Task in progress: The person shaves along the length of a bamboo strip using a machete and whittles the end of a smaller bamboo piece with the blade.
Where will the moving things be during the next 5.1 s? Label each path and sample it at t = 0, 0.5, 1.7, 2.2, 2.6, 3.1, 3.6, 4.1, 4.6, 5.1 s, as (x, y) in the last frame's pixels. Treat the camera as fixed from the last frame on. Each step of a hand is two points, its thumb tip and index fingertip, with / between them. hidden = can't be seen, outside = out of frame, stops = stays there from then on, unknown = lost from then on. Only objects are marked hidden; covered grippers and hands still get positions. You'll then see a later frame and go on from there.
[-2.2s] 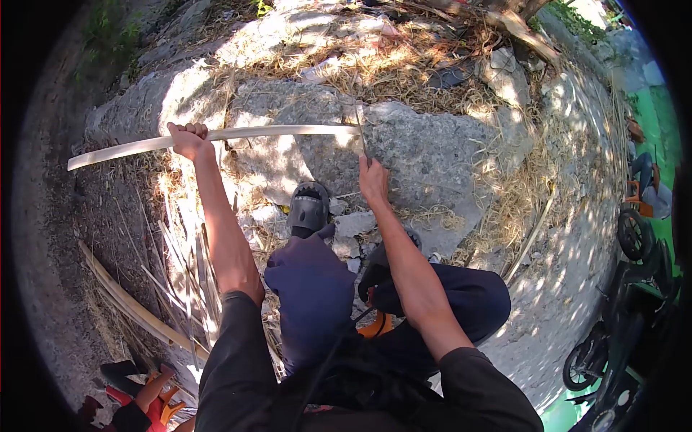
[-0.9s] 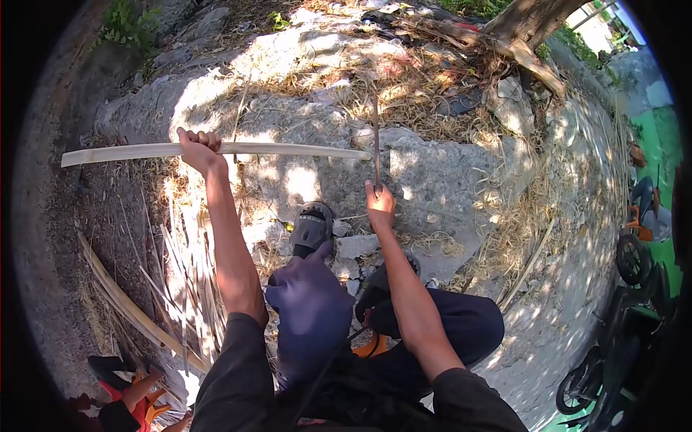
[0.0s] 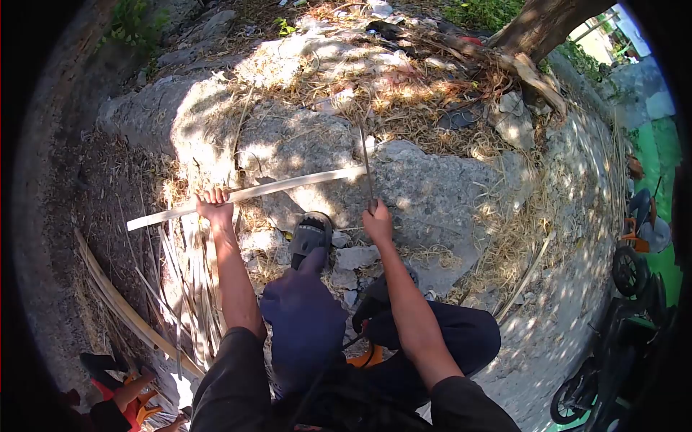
long pale bamboo strip: (240, 194) (217, 156) (217, 141) (224, 146) (225, 152) (221, 159) (202, 162) (205, 159) (199, 175) (201, 173)
left hand: (191, 195)/(207, 201) (160, 146)/(182, 159) (153, 117)/(168, 144) (182, 120)/(192, 146) (188, 129)/(199, 152) (186, 133)/(198, 159) (137, 151)/(162, 172) (162, 142)/(176, 164) (166, 157)/(178, 177) (179, 150)/(197, 173)
right hand: (366, 209)/(373, 207) (365, 204)/(369, 203) (364, 204)/(366, 200) (366, 206)/(370, 204) (367, 207)/(369, 200) (367, 203)/(365, 209) (373, 191)/(374, 192) (371, 197)/(373, 196) (368, 205)/(370, 203) (371, 203)/(375, 203)

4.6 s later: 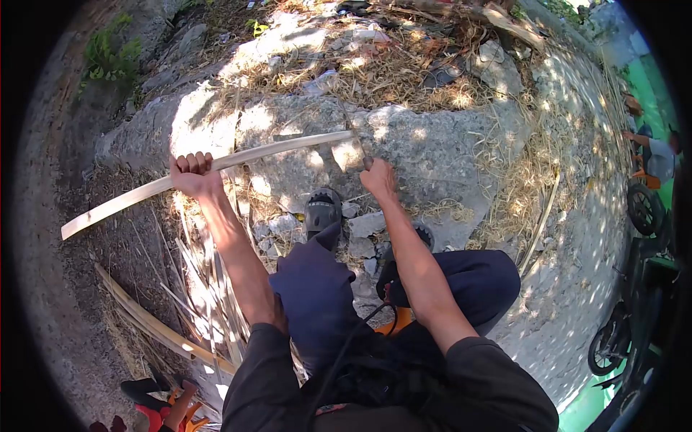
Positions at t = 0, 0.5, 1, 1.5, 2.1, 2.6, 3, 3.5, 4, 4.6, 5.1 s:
long pale bamboo strip: (202, 168) (203, 163) (221, 163) (227, 164) (226, 165) (227, 172) (218, 154) (224, 177) (208, 182) (218, 360) outside
machete with wooden handle: (358, 140) (364, 135) (366, 135) (368, 135) (369, 128) (367, 133) (370, 111) (382, 135) (511, 102) hidden hidden
left hand: (170, 159)/(184, 173) (180, 148)/(200, 163) (190, 156)/(206, 168) (193, 158)/(206, 167) (184, 166)/(196, 180) (195, 170)/(209, 182) (166, 160)/(180, 175) (182, 182)/(195, 194) (131, 212)/(146, 233) (112, 268)/(134, 293) (145, 316)/(186, 301)
right hand: (368, 168)/(370, 166) (370, 166)/(375, 167) (371, 166)/(373, 169) (371, 161)/(375, 164) (371, 156)/(374, 160) (371, 170)/(370, 173) (373, 146)/(376, 152) (372, 173)/(371, 176) (468, 130)/(446, 121) (586, 368)/(575, 349) outside/(507, 423)

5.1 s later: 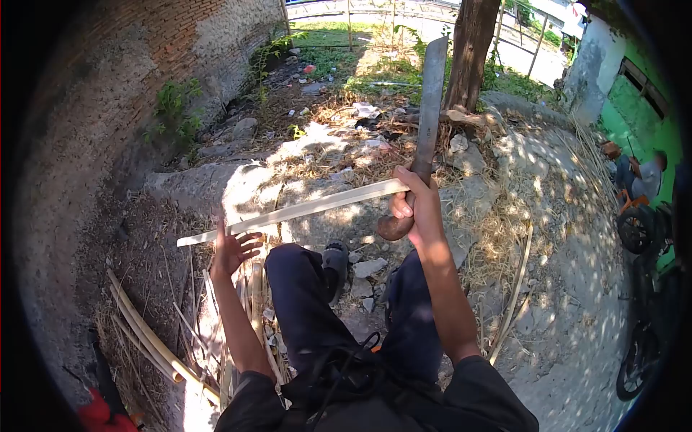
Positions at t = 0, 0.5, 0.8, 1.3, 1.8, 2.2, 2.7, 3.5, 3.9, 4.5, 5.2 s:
long pale bamboo strip: (276, 216) (283, 259) (334, 259) (337, 249) (333, 244) (333, 248) stops
machete with wooden handle: (428, 130) (414, 130) (428, 124) (382, 152) (373, 145) (341, 192) (340, 199) (342, 203) (341, 205) (346, 200) (337, 207)
left hand: (219, 217)/(247, 227) (364, 239)/(348, 213) (388, 223)/(384, 246) (370, 204)/(377, 220) (362, 206)/(370, 217) (360, 207)/(370, 219) (362, 213)/(369, 220) (361, 210)/(356, 237) (358, 212)/(353, 239) (357, 206)/(357, 229) (355, 212)/(355, 237)
right hand: (401, 169)/(400, 176) (400, 184)/(397, 194) (422, 179)/(409, 193) (410, 206)/(418, 204) (393, 204)/(401, 203) (381, 225)/(395, 213) (378, 230)/(393, 217) (378, 230)/(395, 216) (377, 231)/(394, 220) (375, 226)/(394, 215) (374, 232)/(391, 220)

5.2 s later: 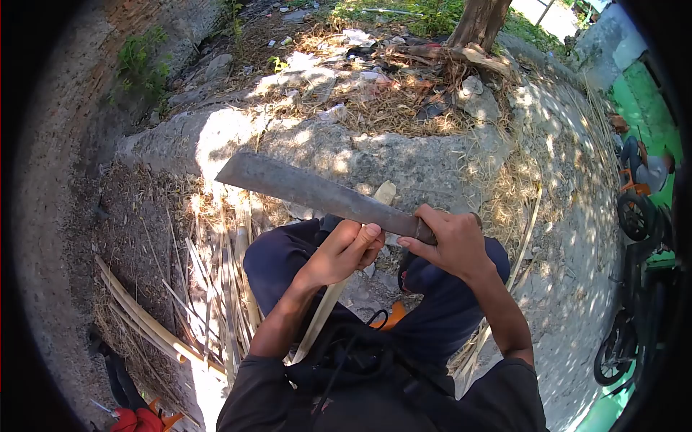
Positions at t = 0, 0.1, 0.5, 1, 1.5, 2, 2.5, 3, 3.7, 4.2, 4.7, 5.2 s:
machete with wooden handle: (342, 201) (340, 202) (342, 201) (344, 194) (355, 176) (360, 176) (348, 197) (341, 199) (360, 174) (359, 180) (366, 163) (419, 117)
left hand: (373, 219)/(371, 250) (376, 225)/(374, 253) (376, 220)/(377, 247) (377, 213)/(374, 243) (378, 214)/(386, 232) (382, 227)/(392, 239) (378, 232)/(378, 250) (374, 231)/(376, 247) (380, 238)/(382, 243) (382, 239)/(383, 239) (379, 239)/(379, 241) (379, 240)/(379, 246)
right hand: (399, 244)/(421, 222) (399, 247)/(421, 223) (398, 243)/(420, 220) (396, 235)/(421, 216) (403, 225)/(426, 209) (409, 227)/(428, 209) (395, 240)/(423, 223) (393, 238)/(421, 222) (403, 224)/(429, 211) (409, 228)/(435, 214) (408, 219)/(432, 207) (454, 188)/(463, 195)

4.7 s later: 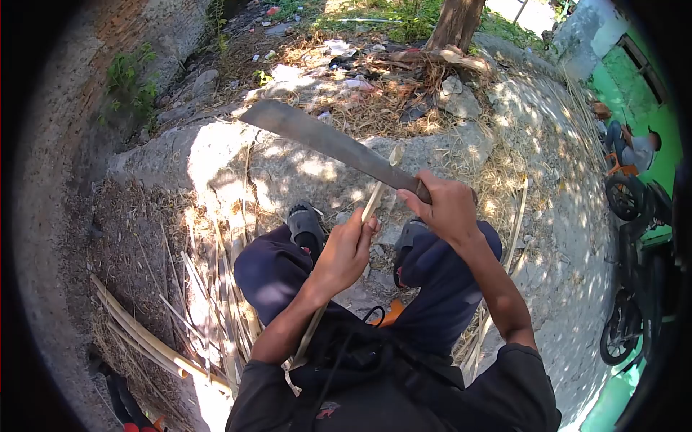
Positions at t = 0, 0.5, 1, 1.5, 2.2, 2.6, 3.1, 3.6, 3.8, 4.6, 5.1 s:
long pale bamboo strip: (344, 265) (342, 264) (355, 275) (361, 272) (343, 274) (345, 272) (347, 280) (343, 270) stops
machete with wooden handle: (355, 154) (400, 110) (448, 103) (437, 108) (335, 156) (345, 138) (342, 143) (329, 197) (325, 206) (330, 214) (325, 200)
left hand: (372, 221)/(372, 224) (372, 221)/(373, 228) (386, 248)/(388, 265) (400, 204)/(406, 214) (377, 198)/(392, 214) (367, 197)/(388, 220) (389, 218)/(386, 220) (386, 223)/(391, 215) (378, 226)/(384, 228) (372, 226)/(383, 211) (360, 222)/(375, 231)
right hand: (397, 202)/(418, 190) (436, 169)/(446, 176) (423, 188)/(439, 184) (421, 196)/(438, 194) (408, 210)/(413, 212) (424, 200)/(416, 225) (430, 219)/(425, 226) (399, 234)/(411, 207) (390, 235)/(408, 210) (382, 240)/(402, 212) (394, 231)/(412, 206)

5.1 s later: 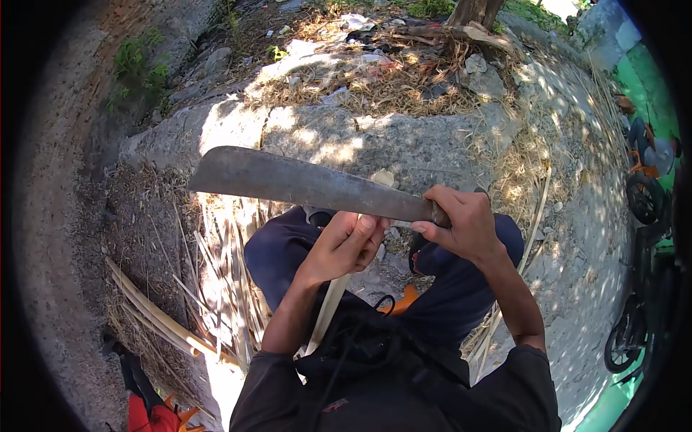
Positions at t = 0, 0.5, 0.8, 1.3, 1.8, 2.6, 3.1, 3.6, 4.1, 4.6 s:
long pale bamboo strip: (345, 268) (350, 269) (351, 270) (348, 266) (348, 269) (353, 274) (352, 275) stops
machete with wooden handle: (333, 190) (334, 197) (336, 197) (340, 190) (337, 185) (338, 193) (393, 120) (342, 184) (341, 188) (345, 153)
left hand: (371, 219)/(388, 228) (387, 223)/(402, 227) (382, 219)/(394, 230) (375, 207)/(381, 238) (376, 209)/(379, 240) (374, 215)/(391, 234) (385, 203)/(388, 214) (387, 212)/(395, 234) (385, 212)/(387, 239) (390, 216)/(390, 241)
right hand: (409, 230)/(431, 200) (407, 233)/(431, 204) (408, 233)/(433, 206) (402, 232)/(424, 203) (405, 226)/(427, 202) (404, 233)/(426, 205) (420, 212)/(437, 208) (423, 232)/(432, 210) (424, 219)/(433, 204) (428, 211)/(438, 206)

